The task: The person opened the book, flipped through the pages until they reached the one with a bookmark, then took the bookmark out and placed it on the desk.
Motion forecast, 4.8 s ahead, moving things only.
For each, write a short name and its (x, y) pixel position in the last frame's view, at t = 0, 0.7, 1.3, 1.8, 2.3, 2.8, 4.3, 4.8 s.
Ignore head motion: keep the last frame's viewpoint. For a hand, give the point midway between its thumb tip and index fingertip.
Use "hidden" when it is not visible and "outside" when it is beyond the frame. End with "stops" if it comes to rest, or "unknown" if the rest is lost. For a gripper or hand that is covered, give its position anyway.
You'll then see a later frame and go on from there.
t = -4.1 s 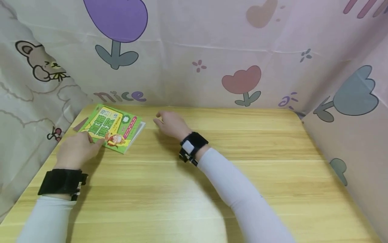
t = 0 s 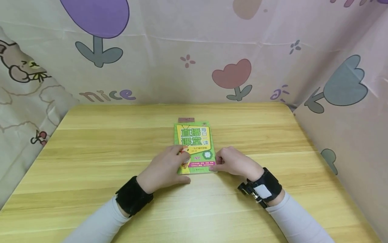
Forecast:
green paperback book: (195, 147) (195, 147) (195, 147) (196, 147) (195, 146) (194, 146) (186, 146) (177, 146)
left hand: (185, 171) (183, 171) (183, 171) (186, 170) (187, 154) (188, 152) (168, 140) (145, 145)
right hand: (211, 171) (211, 156) (209, 147) (210, 147) (208, 141) (197, 133) (171, 146) (172, 156)

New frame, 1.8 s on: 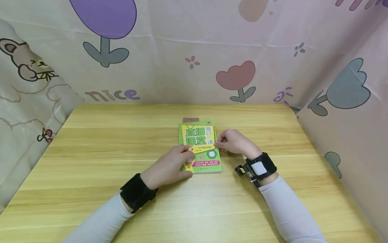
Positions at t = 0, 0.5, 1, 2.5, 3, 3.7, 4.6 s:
green paperback book: (199, 147) (199, 146) (197, 146) (190, 146) (181, 146) stops
left hand: (189, 170) (190, 154) (192, 152) (172, 139) (149, 145) (144, 140) unknown
right hand: (214, 148) (211, 141) (201, 133) (176, 145) (176, 156) (173, 164) (209, 146)

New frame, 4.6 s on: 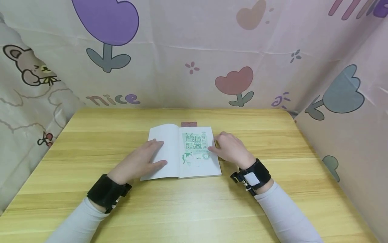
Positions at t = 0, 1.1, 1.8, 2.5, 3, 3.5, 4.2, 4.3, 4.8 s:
right hand: (208, 149) (209, 151) (211, 149) (204, 136) (187, 138) (181, 145) (170, 149) (169, 150) (171, 156)

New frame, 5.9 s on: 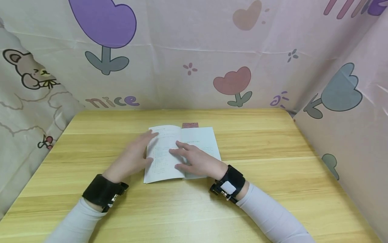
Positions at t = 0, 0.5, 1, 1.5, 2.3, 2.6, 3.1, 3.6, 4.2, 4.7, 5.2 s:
left hand: (151, 148) (161, 157) (161, 158) unknown
right hand: (168, 160) (178, 151) (206, 145) (209, 148) (209, 145) (209, 144) (209, 143) (204, 135) (193, 127) (185, 130) (178, 141)

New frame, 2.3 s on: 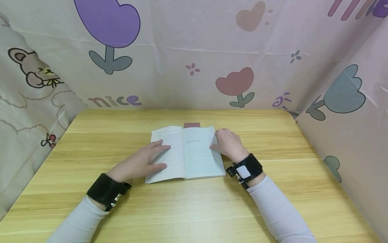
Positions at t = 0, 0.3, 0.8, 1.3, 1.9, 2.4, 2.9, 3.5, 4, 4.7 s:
right hand: (210, 146) (211, 144) (211, 143) (206, 135) (195, 127) (187, 130) (180, 141) (174, 146) (170, 152) (170, 152)

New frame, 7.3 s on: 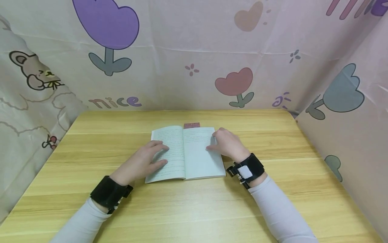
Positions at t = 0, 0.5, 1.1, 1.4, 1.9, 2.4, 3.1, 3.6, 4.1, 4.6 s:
right hand: (206, 146) (212, 150) (211, 143) (213, 142) (211, 140) (211, 142) (208, 133) (191, 129) (182, 138) (176, 150)

